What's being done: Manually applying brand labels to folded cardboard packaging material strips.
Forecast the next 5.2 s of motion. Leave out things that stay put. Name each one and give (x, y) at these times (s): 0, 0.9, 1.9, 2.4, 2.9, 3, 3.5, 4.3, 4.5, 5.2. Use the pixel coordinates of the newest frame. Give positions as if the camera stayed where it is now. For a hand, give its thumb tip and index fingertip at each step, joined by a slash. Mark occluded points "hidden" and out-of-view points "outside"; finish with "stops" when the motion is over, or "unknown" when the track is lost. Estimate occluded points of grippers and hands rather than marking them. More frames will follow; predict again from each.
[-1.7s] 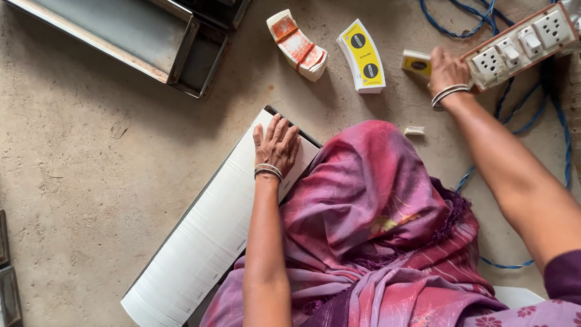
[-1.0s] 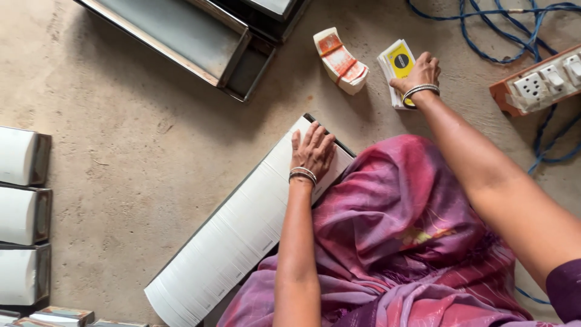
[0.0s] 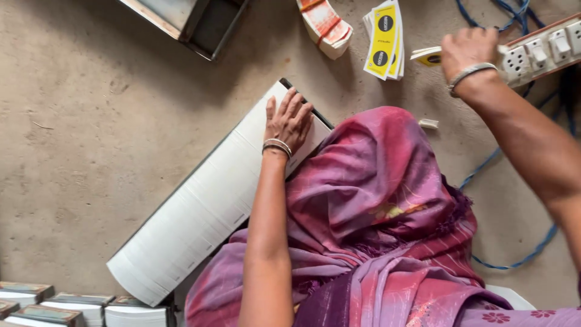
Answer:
long metal tray packed with white paper blanks: (216, 195) (216, 195) (216, 195) (216, 195) (216, 195) (216, 195) (216, 195) (216, 195) (216, 195) (219, 176)
small bunch of yellow printed labels: (438, 56) (439, 77) (320, 76) (343, 62) (326, 75) (324, 75) (308, 90) (315, 95) (308, 92) hidden
left hand: (310, 114)/(309, 103) (309, 114)/(309, 104) (307, 115)/(313, 101) (310, 115)/(315, 100) (316, 115)/(310, 101) (316, 115)/(310, 100) (310, 114)/(313, 96) (311, 112)/(305, 92) (308, 114)/(311, 93) (285, 86)/(282, 68)
right hand: (451, 53)/(453, 48) (447, 82)/(448, 77) (327, 81)/(324, 73) (334, 74)/(335, 71) (325, 76)/(326, 65) (318, 76)/(324, 67) (296, 74)/(307, 75) (303, 81)/(313, 86) (329, 116)/(335, 116) (333, 121)/(330, 97)

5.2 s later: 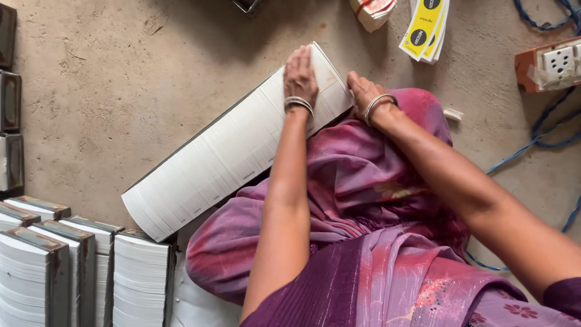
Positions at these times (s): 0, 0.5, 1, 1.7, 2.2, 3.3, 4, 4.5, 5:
long metal tray packed with white paper blanks: (238, 144) (241, 157) (242, 157) (242, 154) (239, 156) (243, 160) (237, 148) (250, 149) (248, 145)
rubber-banded bundle of red and white blanks: (372, 11) (372, 11) (372, 11) (372, 11) (372, 11) (296, 59) (296, 98) (256, 83) (232, 96)
left hand: (311, 68)/(311, 49) (311, 69)/(313, 62) (318, 61)/(314, 57) (312, 63)/(316, 58) (320, 136)/(338, 112) (164, 244)/(155, 251) (171, 248)/(172, 257) (177, 253)/(195, 247) (180, 253)/(200, 251)
right hand: (353, 109)/(354, 84) (355, 106)/(346, 95) (357, 105)/(351, 95) (361, 115)/(357, 94) (355, 113)/(353, 88) (299, 80)/(293, 55) (294, 120)/(291, 88) (259, 118)/(244, 96) (236, 139)/(220, 119)

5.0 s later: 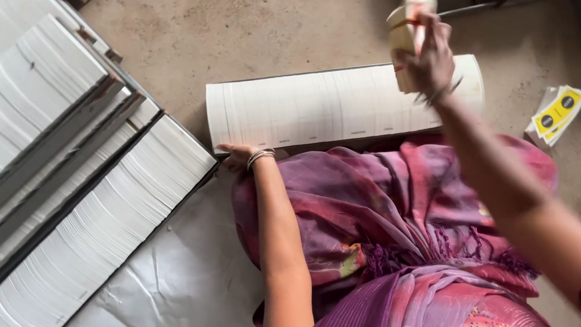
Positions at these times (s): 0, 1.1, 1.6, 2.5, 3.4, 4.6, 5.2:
long metal tray packed with white paper blanks: (345, 105) (347, 105) (349, 107) (360, 111) (344, 95) (343, 102) (336, 106)
rubber-banded bundle of red and white blanks: (408, 44) (295, 65) (267, 74) (211, 40) (275, 122) (481, 68) (493, 83)
left hand: (218, 145)/(227, 162) (220, 147)/(234, 157) (214, 154)/(230, 148) (218, 158)/(230, 143) (216, 138)/(224, 141) (224, 105)/(209, 111) (216, 100)/(206, 106)
right hand: (382, 79)/(388, 51) (294, 84)/(290, 48) (277, 86)/(267, 52) (218, 50)/(203, 13) (289, 139)/(274, 112) (434, 101)/(458, 68) (499, 84)/(536, 64)

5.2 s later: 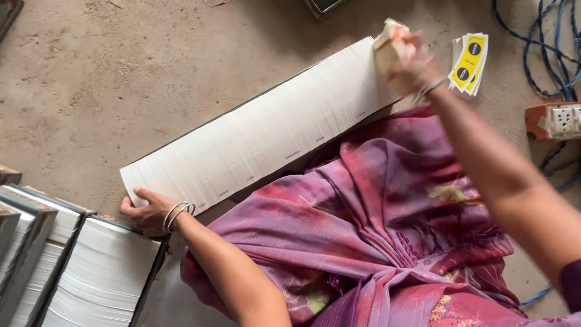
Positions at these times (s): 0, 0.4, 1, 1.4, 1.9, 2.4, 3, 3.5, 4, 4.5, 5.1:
long metal tray packed with white paper blanks: (261, 134) (258, 130) (275, 128) (284, 129) (286, 125) (280, 134) (282, 128) (296, 129) (289, 135) (289, 135) (264, 136)
rubber-banded bundle of red and white blanks: (391, 56) (399, 31) (433, 32) (433, 32) (433, 32) (433, 32) (433, 32) (433, 32) (433, 32) (451, 28) (410, 25)
left hand: (135, 190)/(129, 198) (131, 188)/(120, 197) (328, 75)/(319, 55) (368, 49)/(367, 41) (368, 45)/(367, 42) (381, 40)/(365, 43) (372, 42)/(365, 45) (386, 111)/(395, 86) (391, 110)/(394, 83) (382, 142)/(395, 108) (155, 189)/(137, 191)
right hand: (397, 55)/(422, 22) (396, 41)/(409, 20) (415, 95)/(413, 93) (417, 94)/(415, 96) (416, 90)/(415, 91) (399, 119)/(393, 116) (390, 125)/(397, 108) (406, 114)/(417, 98) (428, 40)/(468, 19) (457, 37)/outside (386, 66)/(396, 35)

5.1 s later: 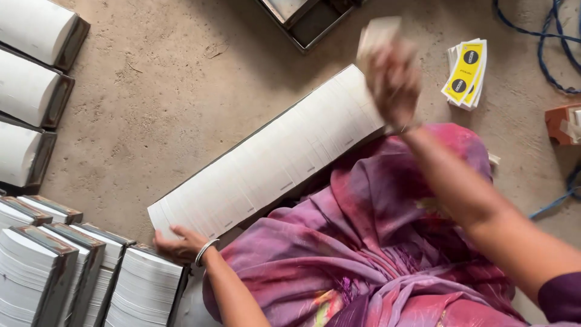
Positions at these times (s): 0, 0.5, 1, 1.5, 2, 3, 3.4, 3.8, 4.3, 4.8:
long metal tray packed with white paper blanks: (271, 162) (270, 158) (288, 172) (297, 160) (317, 148) (328, 173) (311, 157) (297, 164) (298, 153) (294, 152)
rubber-banded bundle of red and white blanks: (379, 47) (368, 72) outside stops
left hand: (175, 227)/(161, 230) (155, 237)/(164, 243) (157, 248)/(168, 261) (141, 262)/(159, 255) (160, 266)/(169, 255) (166, 254)/(190, 258) (179, 243)/(190, 241) (178, 239)/(177, 245) (288, 165)/(276, 142) (413, 109)/(415, 86)
right hand: (370, 85)/(372, 56) (372, 92)/(377, 61) (377, 84)/(383, 95) (415, 118)/(422, 123) (370, 168)/(379, 166) (189, 276)/(199, 267) (225, 221)/(230, 215) (400, 123)/(415, 113) (391, 120)/(413, 93) (419, 93)/(434, 84)

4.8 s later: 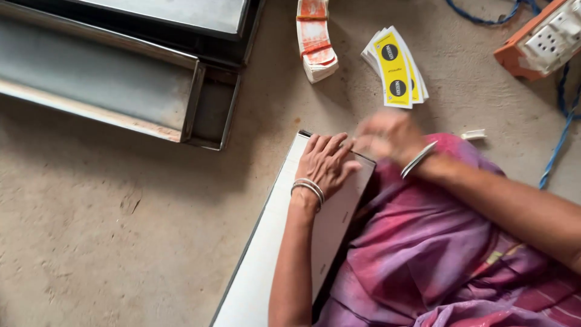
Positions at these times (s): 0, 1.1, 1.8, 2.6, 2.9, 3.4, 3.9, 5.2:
small bunch of yellow printed labels: hidden (409, 63) (364, 67) (328, 101) (333, 99) (346, 107) (363, 126) (345, 149)
left hand: (362, 166)/(351, 139) (358, 158)/(347, 162) (357, 160)/(348, 159) (357, 162)/(348, 161) (356, 161)/(350, 158) (357, 159)/(347, 158) (357, 160)/(349, 157) (359, 172)/(358, 164)
right hand: (358, 142)/(368, 124) (399, 75)/(421, 49) (359, 84)/(367, 56) (340, 95)/(334, 92) (330, 102)/(325, 93) (354, 111)/(349, 100) (360, 130)/(357, 117) (305, 144)/(315, 143)

